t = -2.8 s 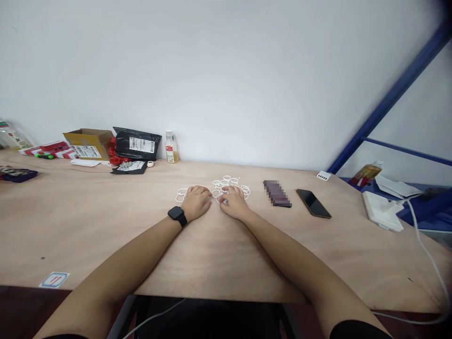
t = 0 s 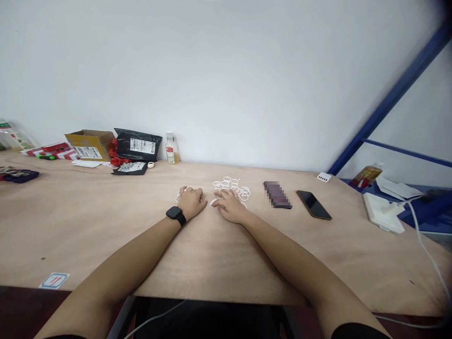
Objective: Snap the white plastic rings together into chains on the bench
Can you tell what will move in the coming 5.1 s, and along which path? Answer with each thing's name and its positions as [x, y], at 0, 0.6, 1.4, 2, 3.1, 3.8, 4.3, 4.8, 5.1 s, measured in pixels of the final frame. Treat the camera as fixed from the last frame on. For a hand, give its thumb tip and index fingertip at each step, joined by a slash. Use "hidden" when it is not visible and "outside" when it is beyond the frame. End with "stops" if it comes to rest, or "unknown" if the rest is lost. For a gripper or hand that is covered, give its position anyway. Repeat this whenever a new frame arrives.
white plastic ring: hidden hidden hidden hidden [222, 198] [215, 199] [214, 205] stops
left hand: [206, 200]/[201, 200] [215, 202]/[213, 203] [212, 200]/[211, 201] [214, 205]/[214, 204] [200, 198]/[200, 198] [213, 199]/[212, 202] [214, 200]/[213, 203] [216, 203]/[212, 208] [217, 204]/[212, 209]
right hand: [219, 207]/[212, 206] [220, 202]/[216, 201] [220, 199]/[217, 198] [224, 202]/[219, 203] [224, 198]/[221, 198] [217, 201]/[213, 198] [217, 201]/[219, 205] [220, 203]/[220, 206] [222, 203]/[221, 206]

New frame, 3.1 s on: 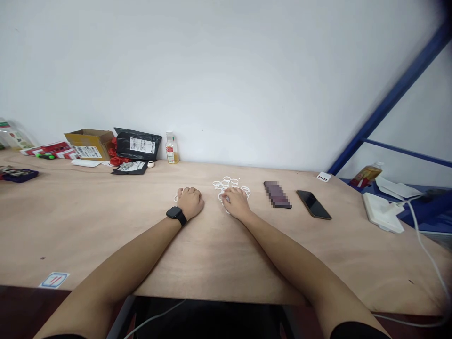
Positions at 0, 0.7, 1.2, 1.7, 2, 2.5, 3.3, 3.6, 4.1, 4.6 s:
white plastic ring: [222, 198] [215, 199] [214, 204] [217, 206] [218, 204] [214, 199] hidden hidden hidden hidden
left hand: [200, 198]/[200, 198] [213, 199]/[212, 201] [214, 200]/[213, 203] [216, 202]/[212, 208] [217, 203]/[212, 208] [213, 198]/[211, 203] [208, 192]/[206, 195] [210, 194]/[208, 197] [213, 199]/[210, 201] [218, 206]/[217, 207]
right hand: [224, 197]/[221, 198] [217, 201]/[213, 198] [217, 201]/[219, 205] [221, 202]/[220, 206] [222, 203]/[221, 206] [223, 199]/[216, 193] [218, 201]/[215, 202] [218, 198]/[213, 194] [218, 200]/[215, 201] [223, 203]/[218, 205]

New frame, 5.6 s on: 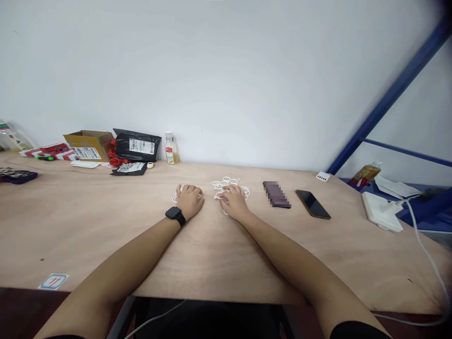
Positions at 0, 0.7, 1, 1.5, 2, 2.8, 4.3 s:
white plastic ring: [220, 198] [213, 204] [216, 204] [211, 198] hidden hidden hidden
white plastic ring: hidden hidden hidden hidden [225, 202] [214, 206] [205, 201]
left hand: [203, 197]/[202, 195] [211, 200]/[212, 204] [216, 204]/[214, 208] [213, 202]/[212, 205] [204, 200]/[205, 199] [212, 204]/[214, 204] [201, 196]/[205, 196]
right hand: [221, 199]/[219, 198] [215, 201]/[213, 201] [218, 203]/[215, 203] [227, 201]/[218, 193] [227, 204]/[222, 202] [216, 204]/[214, 206] [229, 203]/[222, 202]

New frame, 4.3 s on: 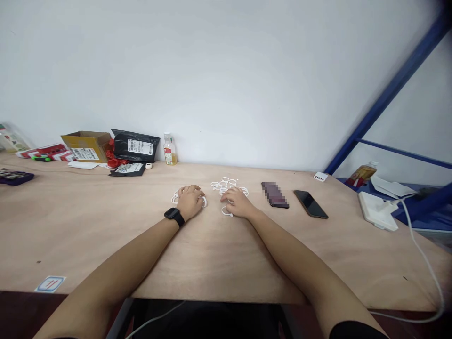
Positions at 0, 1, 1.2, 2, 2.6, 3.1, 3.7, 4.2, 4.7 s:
white plastic ring: [227, 209] [212, 201] [213, 201] [209, 208] [209, 205] hidden hidden hidden hidden
white plastic ring: hidden hidden hidden hidden [232, 200] [222, 201] [216, 206] [211, 205] [210, 206]
left hand: [200, 197]/[204, 196] [215, 202]/[214, 197] [213, 203]/[217, 198] [206, 203]/[211, 205] [212, 207]/[211, 204] [208, 199]/[208, 196] [213, 203]/[216, 201] [207, 205]/[210, 205] [207, 206]/[210, 207]
right hand: [228, 204]/[221, 202] [216, 202]/[213, 202] [217, 202]/[215, 202] [212, 209]/[212, 210] [235, 203]/[229, 202] [223, 198]/[221, 199] [219, 201]/[213, 200] [211, 209]/[211, 207] [210, 212]/[213, 211]

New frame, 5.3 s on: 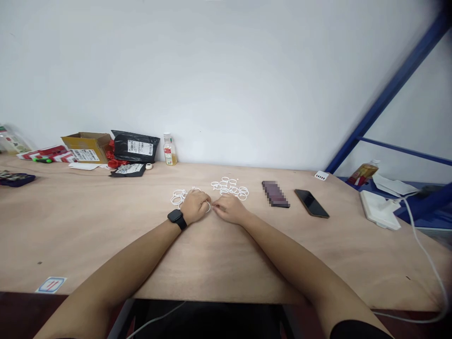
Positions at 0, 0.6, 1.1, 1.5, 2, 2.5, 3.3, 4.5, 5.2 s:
white plastic ring: hidden [222, 197] [214, 202] [211, 205] [205, 207] hidden hidden hidden hidden
white plastic ring: hidden hidden hidden hidden hidden [232, 192] [215, 208] [216, 205] [205, 201]
left hand: [206, 202]/[210, 204] [205, 199]/[210, 195] [211, 203]/[218, 199] [208, 204]/[212, 204] [205, 200]/[208, 203] [207, 200]/[203, 203] [214, 204]/[211, 207] [217, 207]/[213, 210] [209, 202]/[204, 202]
right hand: [214, 207]/[212, 206] [223, 199]/[224, 200] [218, 200]/[216, 202] [214, 207]/[212, 207] [223, 198]/[220, 195] [236, 194]/[232, 189] [218, 205]/[214, 204] [222, 204]/[213, 207] [241, 193]/[239, 188]

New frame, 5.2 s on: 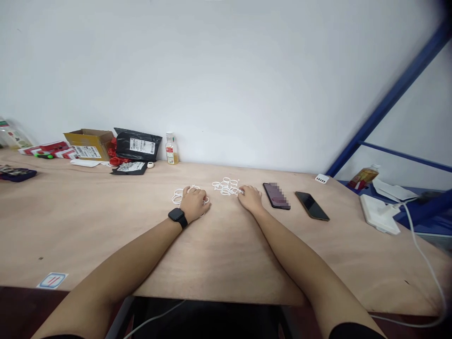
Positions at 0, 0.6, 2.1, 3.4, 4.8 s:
white plastic ring: [241, 192] [218, 202] [212, 207] hidden hidden
white plastic ring: hidden hidden hidden [216, 202] [209, 214]
left hand: [210, 203]/[205, 202] [214, 202]/[218, 198] [210, 207]/[212, 209] [215, 204]/[218, 197] [213, 201]/[211, 202]
right hand: [242, 194]/[240, 189] [221, 198]/[217, 197] [213, 209]/[213, 209] [218, 202]/[215, 201] [220, 203]/[217, 198]

